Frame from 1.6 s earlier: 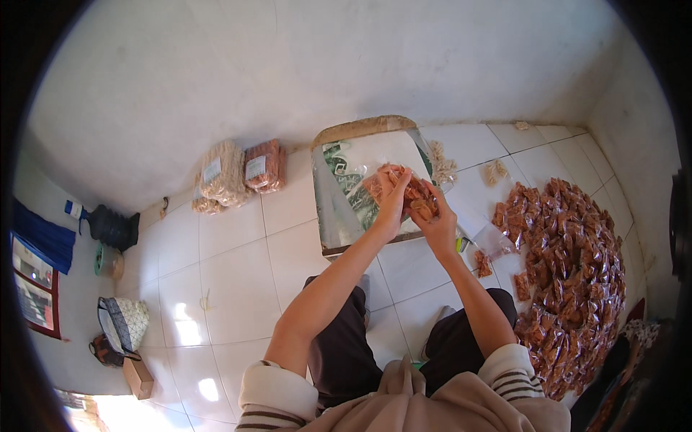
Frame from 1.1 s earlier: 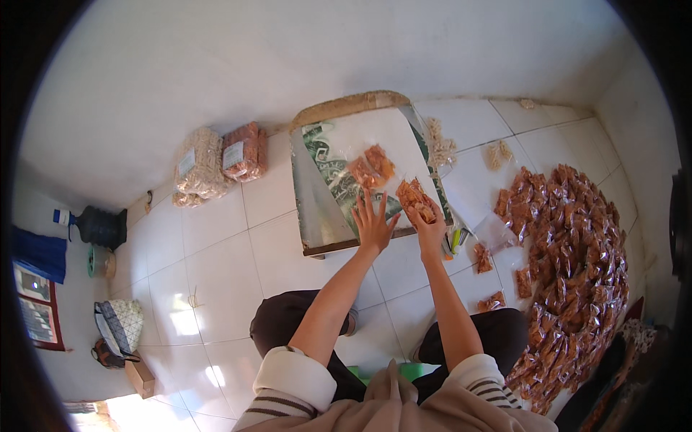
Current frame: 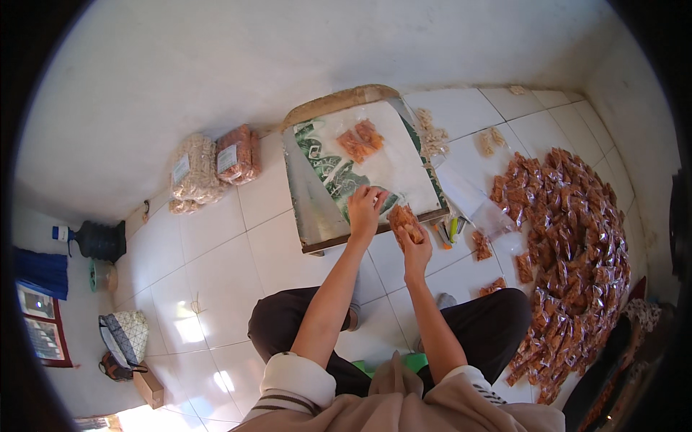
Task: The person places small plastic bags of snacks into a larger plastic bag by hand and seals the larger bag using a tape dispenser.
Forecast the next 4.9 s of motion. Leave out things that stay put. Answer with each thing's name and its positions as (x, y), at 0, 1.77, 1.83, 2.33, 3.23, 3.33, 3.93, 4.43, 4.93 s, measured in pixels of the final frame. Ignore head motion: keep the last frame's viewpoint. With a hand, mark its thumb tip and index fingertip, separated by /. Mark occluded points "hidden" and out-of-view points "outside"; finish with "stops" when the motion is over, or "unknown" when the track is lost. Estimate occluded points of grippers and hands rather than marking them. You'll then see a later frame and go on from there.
large clear plastic bag: (368, 167) (350, 173) (343, 174) (358, 177) (353, 172) stops
bunch of small orange snack packets: (404, 225) (348, 185) (341, 187) (344, 163) (350, 167) (350, 167) hidden hidden hidden
bunch of small orange snack packets: (523, 267) (523, 267) (523, 267) (523, 267) (523, 267) (523, 267) (520, 265) (520, 261) (559, 213)
left hand: (387, 195)/(382, 196) (352, 189)/(327, 171) (348, 191)/(325, 173) (352, 210)/(342, 179) (468, 187)/(465, 158) (494, 202)/(495, 176) (496, 292)/(507, 274) (515, 269)/(519, 257) (551, 198)/(544, 185)
right hand: (402, 227)/(414, 222) (352, 172)/(349, 167) (350, 173)/(347, 167) (349, 173)/(363, 153) (505, 226)/(502, 214) (531, 227)/(530, 217) (512, 281)/(521, 268) (516, 276)/(525, 265) (549, 228)/(555, 212)

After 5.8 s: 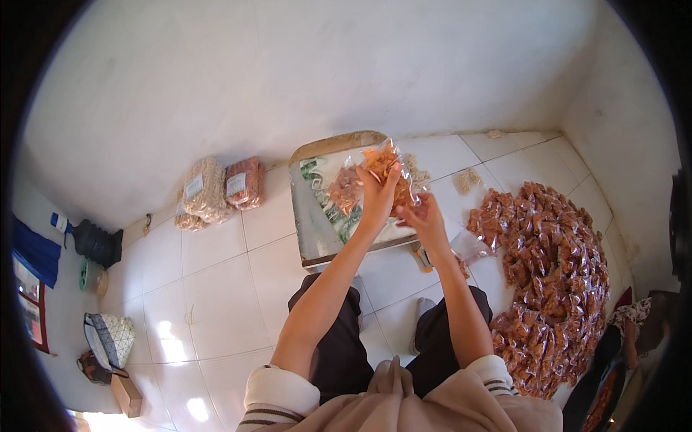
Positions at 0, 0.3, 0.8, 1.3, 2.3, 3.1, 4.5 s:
bunch of small orange snack packets: (389, 175) (385, 180) (385, 209) (392, 218) (363, 204) (396, 194) (383, 242)
left hand: (397, 163)/(376, 161) (394, 169)/(373, 169) (378, 183)/(370, 181) (390, 241)/(389, 188) (353, 180)/(355, 177) (374, 226)/(356, 206) (374, 236)/(368, 237)
right hand: (398, 209)/(409, 198) (403, 202)/(410, 196) (405, 216)/(410, 197) (393, 233)/(397, 197) (359, 234)/(370, 192) (390, 200)/(402, 190) (376, 245)/(384, 233)

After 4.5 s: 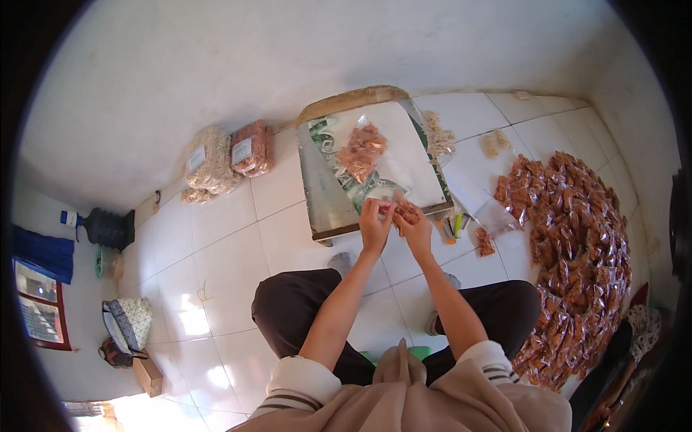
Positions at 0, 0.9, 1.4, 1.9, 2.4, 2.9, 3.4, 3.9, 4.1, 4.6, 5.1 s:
bunch of small orange snack packets: (405, 213) (355, 171) (356, 172) (350, 158) hidden hidden hidden hidden hidden hidden hidden
small orange snack packets: (483, 241) (483, 241) (483, 241) (483, 241) (483, 241) (483, 241) (488, 246) (498, 230) (520, 198) (455, 183) (380, 178)
left hand: (395, 206)/(388, 207) (363, 172)/(344, 167) (358, 167)/(341, 161) (366, 175)/(342, 164) (394, 160)/(377, 140) (501, 240)/(506, 221) (480, 247)/(487, 234) (494, 221)/(490, 222) (517, 195)/(514, 195) (465, 187)/(449, 151) (381, 194)/(374, 169)
right hand: (397, 215)/(407, 202) (363, 185)/(369, 173) (358, 188)/(364, 166) (363, 181)/(363, 162) (476, 219)/(473, 209) (534, 264)/(535, 257) (486, 250)/(493, 242) (496, 231)/(497, 228) (519, 209)/(524, 198) (472, 177)/(475, 164) (390, 195)/(389, 171)

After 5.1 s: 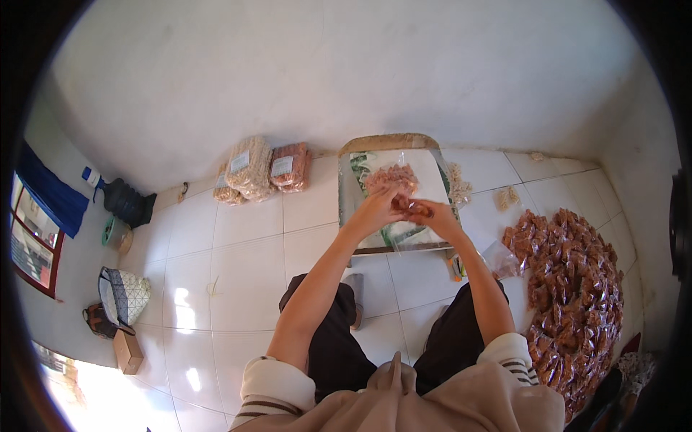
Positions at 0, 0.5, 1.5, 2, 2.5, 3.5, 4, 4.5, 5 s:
large clear plastic bag: (394, 194) (391, 199) (390, 212) (400, 215) (396, 209) stops
small orange snack packets: (409, 206) (453, 214) (407, 225) (397, 210) (395, 208) (397, 205) (397, 202) (394, 203) (391, 204)
left hand: (408, 219)/(405, 198) (409, 251)/(411, 222) (374, 203)/(360, 194) (385, 183)/(375, 179) (394, 189)/(375, 171) (391, 188)/(374, 170) (392, 188)/(375, 171) (389, 188)/(374, 171) (383, 185)/(369, 171)
right hand: (414, 221)/(415, 203) (453, 226)/(455, 220) (404, 232)/(411, 223) (392, 217)/(399, 205) (397, 216)/(403, 203) (412, 199)/(418, 192) (401, 198)/(403, 188) (395, 200)/(399, 195) (396, 216)/(404, 203)

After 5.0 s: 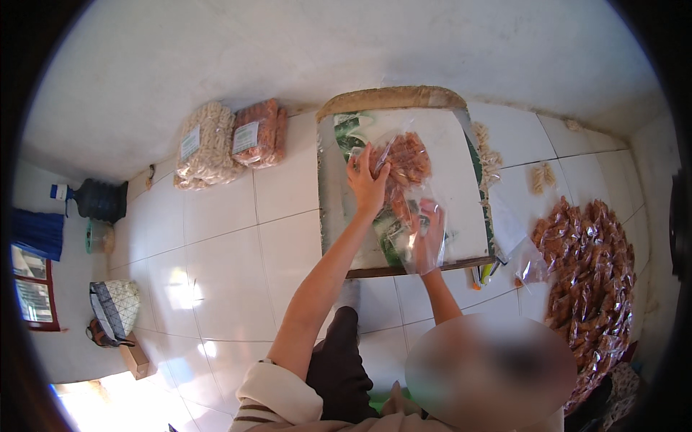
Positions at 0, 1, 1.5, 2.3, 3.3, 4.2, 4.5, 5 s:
small orange snack packets: (401, 199) (394, 196) (389, 188) hidden hidden hidden hidden hidden
left hand: (390, 166)/(368, 145) (374, 156)/(340, 141) (388, 166)/(375, 170) (389, 176)/(356, 163) (381, 166)/(361, 150) (393, 182)/(377, 149) (392, 183)/(380, 154) (384, 165)/(369, 149)
right hand: (407, 218)/(420, 199) (391, 209)/(402, 186) (388, 196)/(397, 178) (397, 212)/(405, 198) (400, 213)/(409, 200) (396, 205)/(400, 189) (397, 204)/(399, 189) (390, 210)/(386, 190)

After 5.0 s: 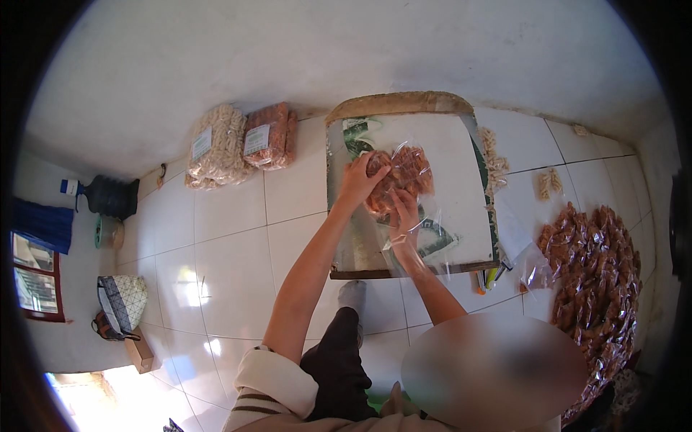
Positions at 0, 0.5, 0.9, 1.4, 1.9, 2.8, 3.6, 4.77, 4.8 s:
left hand: (388, 169)/(373, 153) (384, 172)/(350, 165) (372, 166)/(340, 166) (383, 181)/(359, 172) (385, 184)/(357, 175) (396, 166)/(390, 153) (410, 176)/(405, 147) (429, 193)/(437, 168) (429, 193)/(437, 170)
right hand: (393, 213)/(390, 193) (394, 205)/(398, 193) (399, 211)/(403, 200) (382, 216)/(381, 194) (374, 218)/(377, 199) (402, 205)/(404, 190) (421, 210)/(429, 198) (422, 189)/(433, 167) (422, 187)/(432, 165)

